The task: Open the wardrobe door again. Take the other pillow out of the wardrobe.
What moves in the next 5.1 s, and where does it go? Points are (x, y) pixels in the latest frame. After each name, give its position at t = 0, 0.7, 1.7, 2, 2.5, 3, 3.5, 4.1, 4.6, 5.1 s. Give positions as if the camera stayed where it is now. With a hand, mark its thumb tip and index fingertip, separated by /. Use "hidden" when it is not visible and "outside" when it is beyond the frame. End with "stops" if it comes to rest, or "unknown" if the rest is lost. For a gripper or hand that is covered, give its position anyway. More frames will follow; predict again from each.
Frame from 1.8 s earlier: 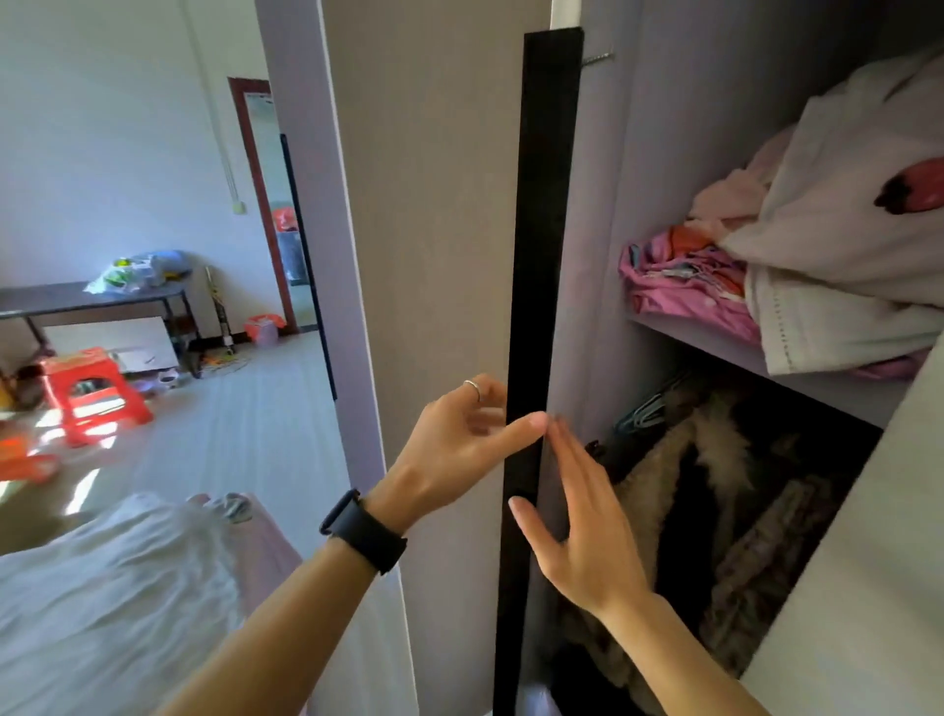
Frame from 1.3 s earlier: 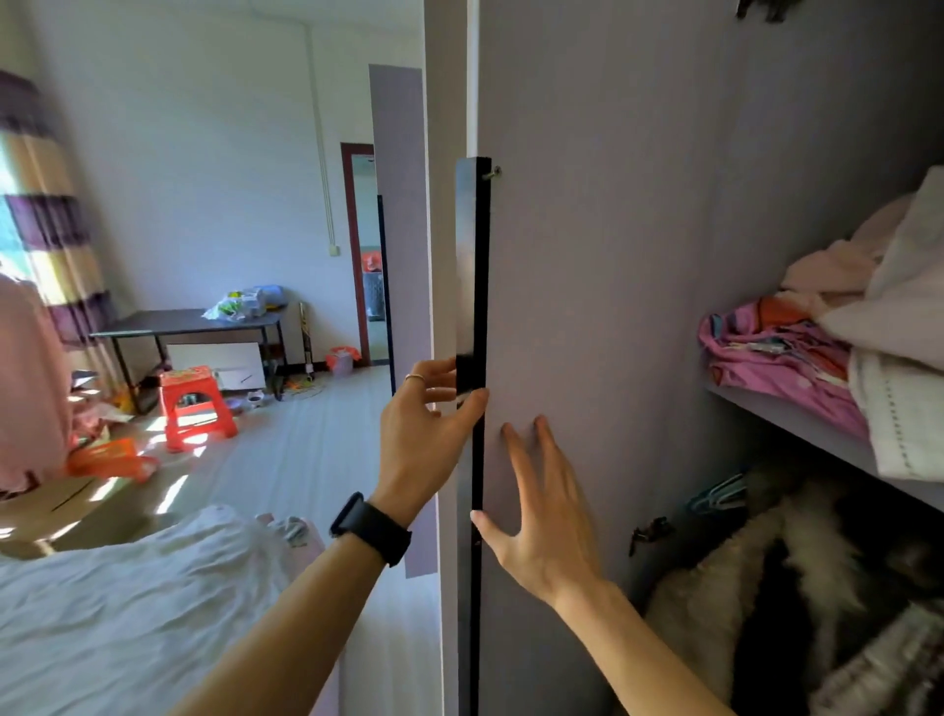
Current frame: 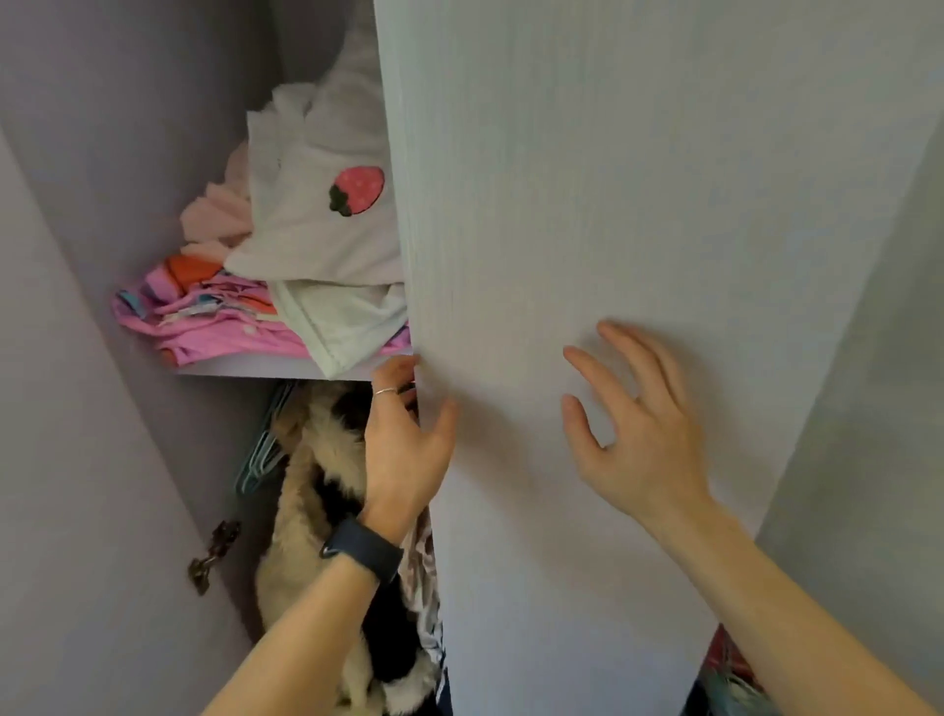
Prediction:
plain pale wardrobe door: (612, 310) (596, 305) (786, 688) outside outside outside outside hidden hidden hidden
pink pillow with strawberry patch: (339, 177) (339, 177) (339, 177) (339, 177) (339, 177) (339, 177) (339, 177) (339, 177) (436, 136) (437, 129)
left hand: (454, 401)/(427, 360) (432, 382)/(434, 372) outside outside outside (669, 665)/(702, 591) (436, 451)/(444, 408) (348, 121)/(344, 94) (400, 61)/(358, 55) (417, 86)/(369, 55)
right hand: (576, 389)/(577, 352) (567, 401)/(595, 346) outside outside outside outside (501, 490)/(511, 470) (502, 135)/(523, 109) (469, 57)/(549, 61) (479, 106)/(537, 68)

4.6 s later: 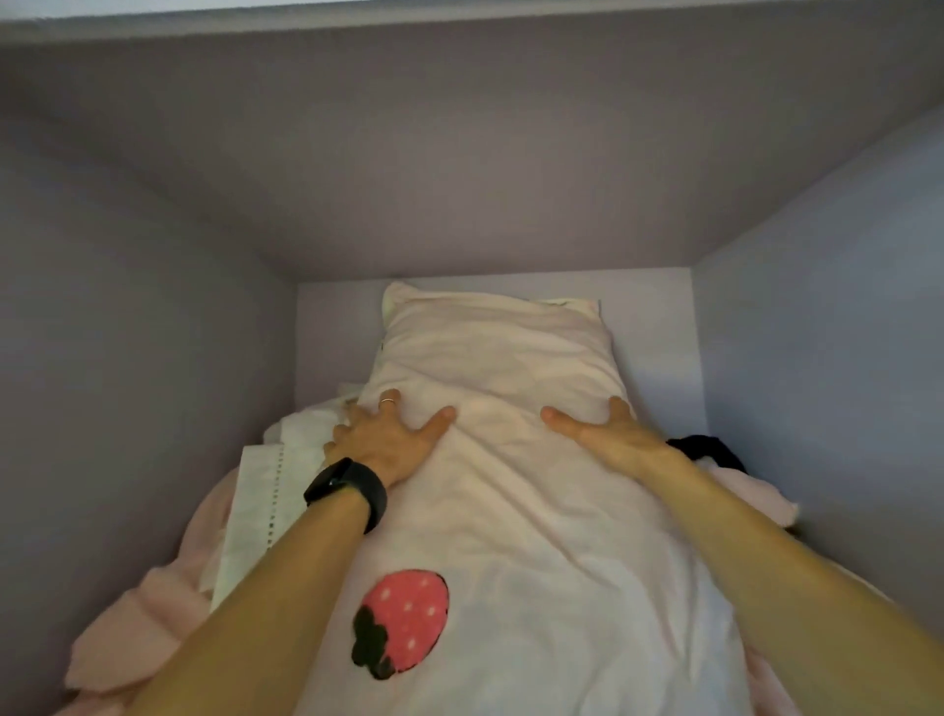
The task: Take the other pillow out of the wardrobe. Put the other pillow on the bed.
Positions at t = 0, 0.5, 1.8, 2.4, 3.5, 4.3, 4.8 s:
pink pillow with strawberry patch: (509, 502) (496, 480) hidden hidden hidden hidden hidden
left hand: (454, 406)/(396, 390) (466, 424)/(406, 387) outside unknown
right hand: (540, 407)/(610, 397) (538, 443)/(595, 400) outside/(600, 620) unknown

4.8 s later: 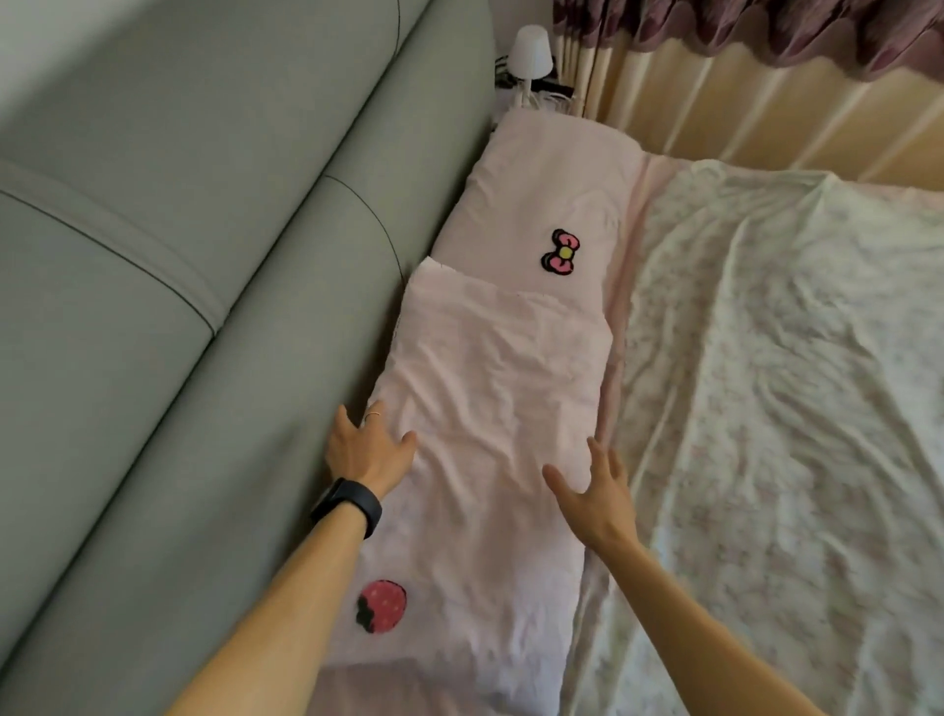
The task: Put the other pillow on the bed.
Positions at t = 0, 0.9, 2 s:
pink pillow with strawberry patch: (479, 472) (458, 471) (473, 520)
left hand: (412, 428)/(378, 401) (414, 457)/(376, 433) (474, 592)/(451, 550)
right hand: (545, 463)/(592, 435) (481, 452)/(504, 417) (539, 556)/(528, 522)

